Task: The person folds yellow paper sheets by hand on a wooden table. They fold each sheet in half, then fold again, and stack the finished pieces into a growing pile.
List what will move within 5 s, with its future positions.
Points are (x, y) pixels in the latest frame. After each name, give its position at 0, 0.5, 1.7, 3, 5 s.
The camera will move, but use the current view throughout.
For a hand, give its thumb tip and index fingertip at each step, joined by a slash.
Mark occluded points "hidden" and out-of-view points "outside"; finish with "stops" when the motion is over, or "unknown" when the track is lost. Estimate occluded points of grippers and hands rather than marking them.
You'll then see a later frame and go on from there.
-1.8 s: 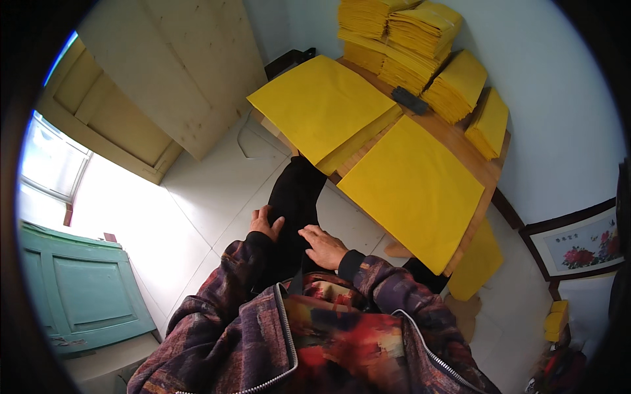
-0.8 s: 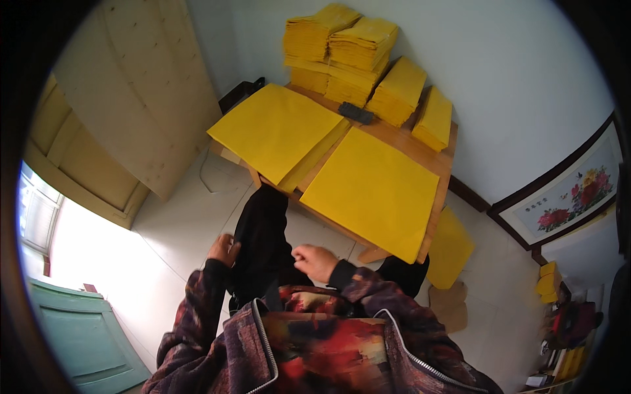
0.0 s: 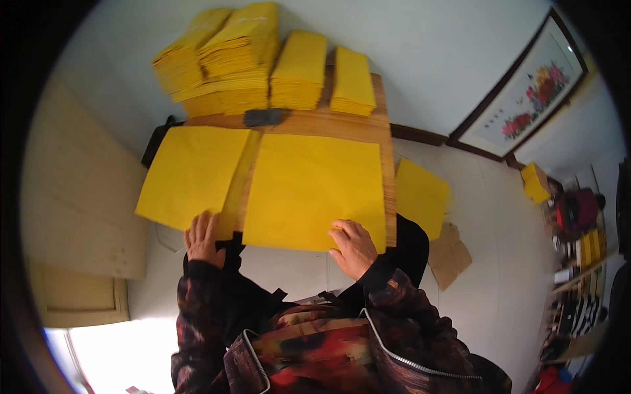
stack of large yellow paper sheets: (315, 190) (316, 193) (325, 190) (325, 191) (328, 195)
left hand: (222, 252)/(214, 215) (254, 182)/(246, 171) (265, 189)/(264, 176) (286, 249)/(285, 212) (319, 250)/(312, 235)
right hand: (333, 251)/(333, 234) (382, 191)/(387, 181) (387, 191)/(389, 183) (367, 167)/(378, 176) (334, 243)/(338, 230)

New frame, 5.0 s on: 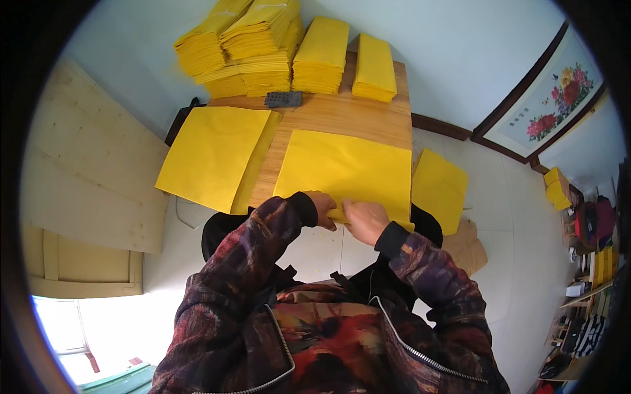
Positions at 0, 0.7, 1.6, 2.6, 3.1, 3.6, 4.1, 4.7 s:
stack of large yellow paper sheets: (345, 177) (341, 182) (334, 197) (332, 212) (324, 210) (321, 207) (324, 169) (336, 148)
left hand: (332, 232)/(327, 216) (324, 225)/(325, 205) (319, 224)/(319, 213) (312, 220)/(315, 203) (310, 217)/(316, 200) (305, 213)/(309, 200) (310, 197)/(307, 183) (358, 168)/(354, 156)
right hand: (348, 225)/(352, 213) (353, 217)/(353, 209) (354, 218)/(357, 206) (354, 231)/(354, 209) (344, 241)/(343, 220) (342, 239)/(343, 218) (338, 218)/(337, 202) (322, 183)/(320, 158)

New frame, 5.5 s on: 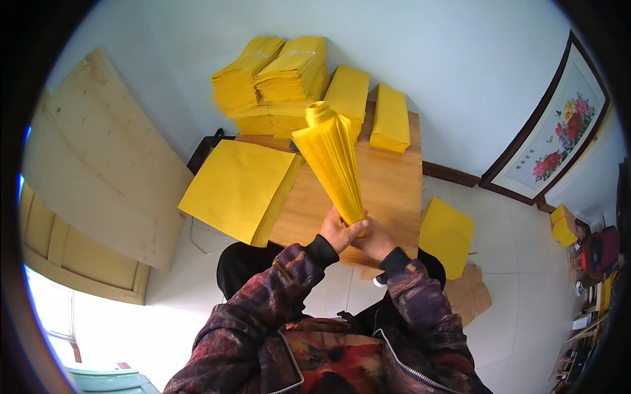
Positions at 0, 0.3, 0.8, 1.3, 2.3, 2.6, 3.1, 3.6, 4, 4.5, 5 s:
stack of large yellow paper sheets: (340, 182) (348, 198) (359, 195) (351, 159) (346, 183) (356, 204) (369, 221) (366, 221) (367, 228) (364, 237) (363, 237)
left hand: (363, 219)/(363, 211) (362, 269)/(366, 249) (359, 204)/(354, 186) (369, 193)/(362, 169) (365, 221)/(362, 212) (369, 246)/(370, 235) (361, 263)/(372, 256) (366, 263)/(361, 245) (359, 276)/(366, 258) (352, 282)/(363, 269) (354, 271)/(348, 245)
right hand: (347, 234)/(352, 218) (400, 202)/(402, 193) (391, 184)/(382, 159) (339, 218)/(347, 185) (358, 230)/(357, 210) (374, 204)/(355, 202) (367, 220)/(353, 208) (359, 206)/(359, 203) (363, 211)/(362, 210) (367, 212)/(365, 212) (366, 210)/(367, 213)

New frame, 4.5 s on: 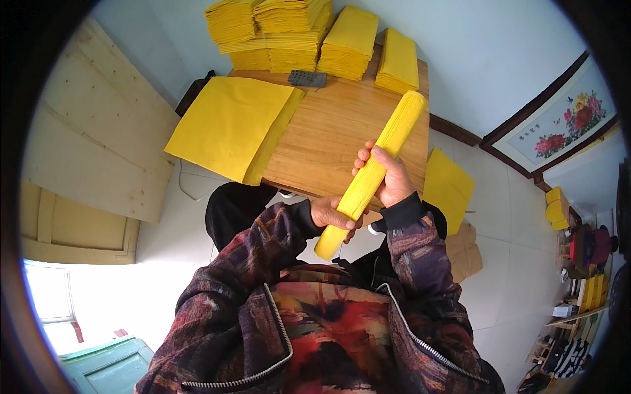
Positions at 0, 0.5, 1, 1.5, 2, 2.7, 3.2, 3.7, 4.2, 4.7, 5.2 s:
stack of large yellow paper sheets: (370, 176) (366, 177) (367, 174) (365, 170) (368, 168) (368, 166) (367, 164) (371, 169) (366, 171) (367, 154) (363, 156)
left hand: (354, 226)/(365, 212) (354, 215)/(349, 186) (344, 193)/(342, 186) (340, 170)/(342, 163) (344, 163)/(345, 157) (345, 161)/(352, 150) (345, 151)/(349, 149) (349, 156)/(355, 151) (345, 144)/(346, 141) (350, 113)/(353, 108) (348, 103)/(351, 102)
right hand: (375, 148)/(372, 149) (372, 147)/(373, 151) (389, 157)/(384, 156) (388, 182)/(380, 178) (393, 183)/(397, 168) (391, 182)/(396, 165) (384, 177)/(387, 158) (379, 178)/(382, 162) (372, 196)/(378, 170) (366, 194)/(371, 169) (358, 208)/(362, 183)

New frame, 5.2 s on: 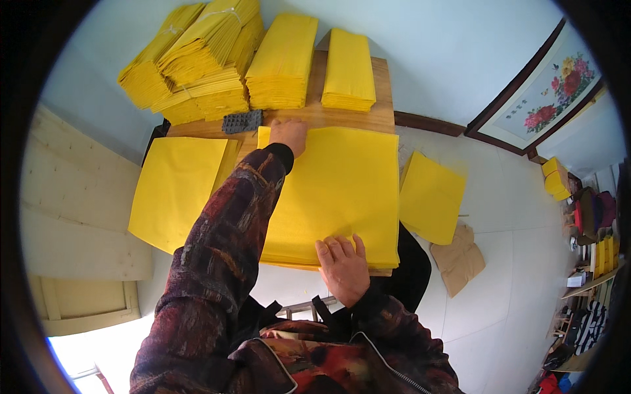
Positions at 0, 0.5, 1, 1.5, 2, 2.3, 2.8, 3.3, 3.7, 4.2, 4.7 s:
left hand: (297, 135)/(302, 132) (300, 128)/(302, 119) (232, 180)/(228, 164) (245, 174)/(240, 157) (249, 174)/(245, 159) (249, 174)/(246, 159) (252, 173)/(249, 159) (253, 163)/(247, 150) (253, 156)/(249, 147) (248, 154)/(246, 146) (245, 151)/(243, 143)
right hand: (323, 265)/(320, 241) (322, 281)/(323, 256) (427, 204)/(421, 192) (412, 178)/(406, 169) (397, 177)/(395, 164) (390, 177)/(396, 165) (393, 181)/(396, 166) unknown

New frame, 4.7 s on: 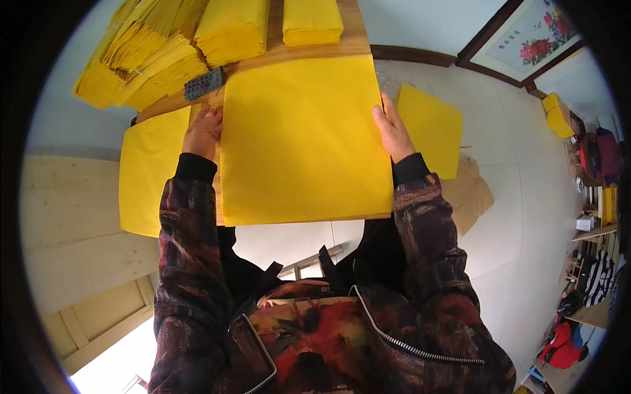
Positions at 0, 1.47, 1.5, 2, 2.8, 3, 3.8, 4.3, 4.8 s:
left hand: (212, 113)/(210, 106) (276, 226)/(271, 207) (276, 225)/(271, 206) (274, 222)/(271, 206) (274, 222)/(273, 207) (273, 222)/(273, 207) (226, 168)/(205, 142) (215, 115)/(214, 109) (216, 111)/(215, 106)
right hand: (375, 107)/(378, 92) (297, 131)/(287, 120) (296, 133)/(287, 122) (287, 149)/(278, 143) (281, 160)/(269, 155) (281, 160)/(269, 156) (373, 83)/(380, 71) stops

